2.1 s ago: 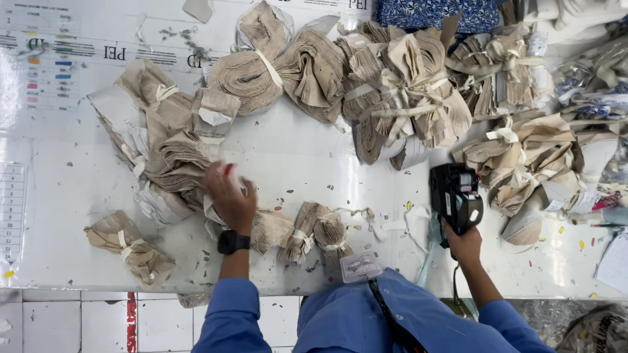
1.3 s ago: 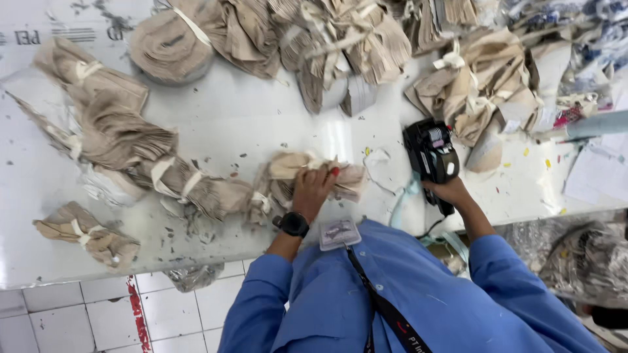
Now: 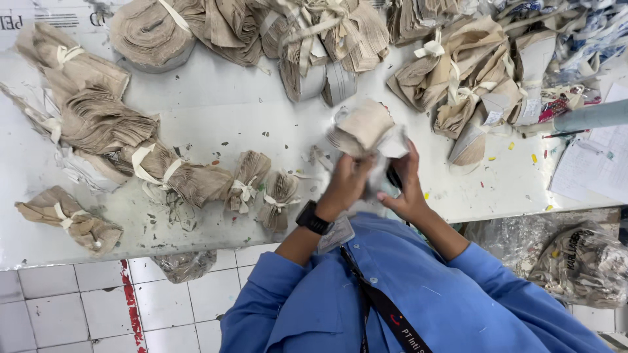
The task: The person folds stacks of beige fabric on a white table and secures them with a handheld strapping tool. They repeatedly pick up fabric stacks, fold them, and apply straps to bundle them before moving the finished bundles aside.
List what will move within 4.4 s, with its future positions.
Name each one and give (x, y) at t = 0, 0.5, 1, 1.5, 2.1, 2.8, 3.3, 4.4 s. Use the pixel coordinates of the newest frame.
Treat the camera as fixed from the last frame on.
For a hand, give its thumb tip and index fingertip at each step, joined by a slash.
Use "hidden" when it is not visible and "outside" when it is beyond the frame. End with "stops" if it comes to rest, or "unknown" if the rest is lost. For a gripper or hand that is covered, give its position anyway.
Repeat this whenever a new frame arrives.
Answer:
black handheld labeling gun: (394, 176) (394, 176) (401, 131) (416, 126) stops
long stack of beige fabric strips: (182, 29) (182, 29) (182, 29) (182, 29) (182, 29) (182, 12) (214, 59) (335, 162)
tied bundle of folded beige fabric: (365, 132) (485, 84) stops
small tied beige fabric bundle: (279, 200) (279, 200) (279, 191) (293, 185) (285, 182) stops
left hand: (369, 168)/(370, 158) (312, 169)/(302, 158) (274, 202)/(238, 187) (299, 198)/(274, 187) (237, 302)/(251, 219) (184, 52)/outside (215, 39)/(196, 49) (363, 181)/(326, 166)
right hand: (371, 191)/(406, 134) (427, 116)/(431, 104) (411, 163)/(421, 156) (361, 198)/(356, 176) (406, 214)/(421, 225) (270, 120)/(270, 103) (191, 83)/(224, 39) (311, 160)/(320, 134)

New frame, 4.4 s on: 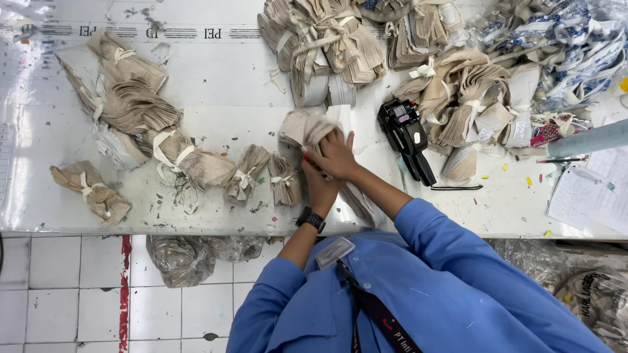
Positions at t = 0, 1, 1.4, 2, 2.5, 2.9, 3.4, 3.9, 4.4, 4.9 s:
black handheld labeling gun: (406, 137) (406, 137) (406, 137) (406, 137) (406, 137) (406, 137) (406, 137) (406, 137) (405, 128) (413, 152)
long stack of beige fabric strips: (326, 157) (315, 138) (308, 137) (311, 141) (319, 139) (336, 152) (342, 148) (338, 136) (355, 138) (355, 125)
left hand: (344, 166)/(314, 152) (302, 134)/(265, 130) (294, 126)/(260, 133) (299, 124)/(265, 129) (305, 118)/(262, 108) (364, 200)/(371, 177) (361, 176)/(363, 138) (355, 177)/(359, 131) (371, 188)/(376, 152) (400, 137)/(406, 126)
right hand: (302, 147)/(314, 131) (344, 133)/(339, 128) (304, 136)/(308, 109) (305, 146)/(306, 125) (347, 147)/(346, 137) (416, 150)/(376, 148) (378, 156)/(381, 148) (377, 178)/(379, 157) (406, 161)/(418, 153) (422, 184)/(431, 181)

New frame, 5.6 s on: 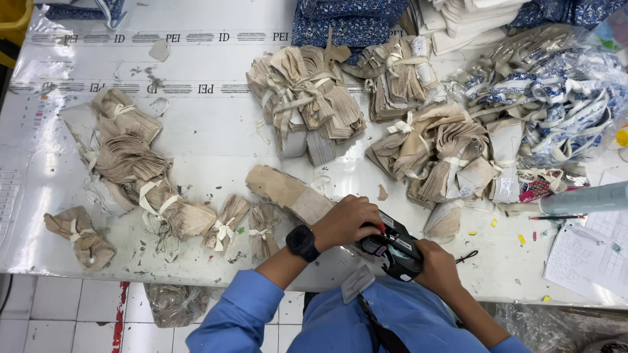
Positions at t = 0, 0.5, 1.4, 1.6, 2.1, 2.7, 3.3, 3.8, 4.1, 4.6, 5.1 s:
black handheld labeling gun: (391, 247) (403, 248) (371, 262) (372, 264) (372, 262) (364, 259) (371, 263) (369, 263) (398, 245) (386, 219) (386, 219)
long stack of beige fabric strips: (304, 201) (306, 211) (290, 200) (290, 199) (292, 198) (292, 197) (293, 200) (292, 201) (300, 206) stops
left hand: (381, 232)/(379, 231) (342, 217)/(344, 213) (323, 222)/(319, 227) (320, 222)/(318, 228) (322, 221)/(324, 225) (324, 223)/(330, 222) (323, 223)/(323, 227) (324, 221)/(328, 225) (324, 223)/(323, 224) stops
right hand: (405, 264)/(409, 249) (414, 282)/(415, 259) (388, 280)/(390, 271) (384, 281)/(390, 272) (392, 286)/(389, 269) (380, 289)/(382, 271) (374, 291)/(385, 286) (384, 291)/(390, 270) (403, 277)/(411, 274) (369, 231)/(373, 223) (368, 241)/(367, 239)

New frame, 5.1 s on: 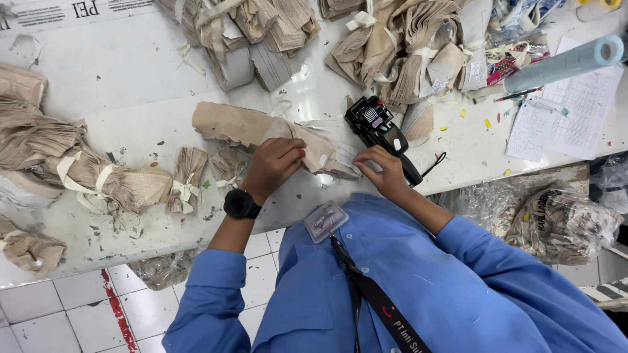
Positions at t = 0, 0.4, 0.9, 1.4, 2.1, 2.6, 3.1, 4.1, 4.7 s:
black handheld labeling gun: (381, 134) (381, 134) (381, 134) (378, 131) (372, 184) (359, 179) (369, 174) (370, 176) (364, 175)
left hand: (304, 154)/(301, 156) (311, 148)/(305, 158) (304, 152)/(306, 156) (189, 121)/(209, 103) (306, 152)/(303, 157) (298, 145)/(303, 149) stops
right hand: (354, 161)/(353, 159) (350, 159)/(351, 157) (330, 148)/(350, 139) (375, 160)/(390, 152) (387, 212)/(388, 186) (369, 203)/(372, 189) (388, 209)/(387, 185) (389, 206)/(388, 182) (382, 202)/(381, 180)

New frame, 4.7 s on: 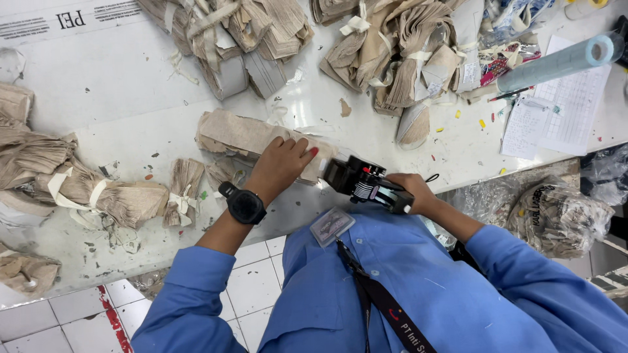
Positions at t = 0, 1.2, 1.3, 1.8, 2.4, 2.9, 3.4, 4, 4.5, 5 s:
black handheld labeling gun: (367, 183) (374, 173) (366, 174) (381, 178) (378, 176) (365, 171) (378, 174) (381, 178) (363, 168) (377, 172)
left hand: (303, 154)/(303, 159) (304, 155)/(304, 159) (308, 154)/(310, 152) (305, 151)/(310, 154) (299, 151)/(302, 158) (300, 151)/(312, 149) (303, 153)/(304, 161) (312, 150)/(309, 153) (312, 145)/(312, 146) (306, 143)/(305, 149)
right hand: (384, 208)/(382, 185) (381, 194)/(380, 184) (385, 198)/(380, 175) (391, 195)/(391, 187) (397, 199)/(393, 175) (378, 198)/(373, 177) (396, 196)/(393, 177) (389, 196)/(391, 190) (380, 193)/(373, 175) (399, 193)/(392, 170)

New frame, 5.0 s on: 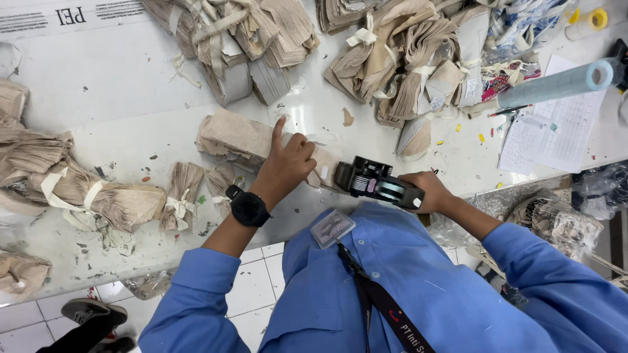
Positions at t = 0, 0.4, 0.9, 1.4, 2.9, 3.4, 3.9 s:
black handheld labeling gun: (377, 182) (384, 183) (396, 144) (382, 145) (382, 145) (382, 145) (387, 151)
long stack of beige fabric strips: (270, 146) (269, 143) (277, 148) (282, 148) (284, 153) (286, 158) (289, 157)
left hand: (309, 155)/(308, 161) (314, 156)/(313, 159) (311, 162)/(316, 163) (305, 160)/(317, 156) (267, 158)/(261, 113) (319, 166)/(317, 162) (221, 157)/(213, 142)
right hand: (399, 205)/(392, 181) (397, 203)/(391, 192) (399, 173)/(411, 172) (362, 167)/(363, 154) (330, 187)/(336, 152) (385, 181)/(413, 161) (395, 185)/(401, 162)

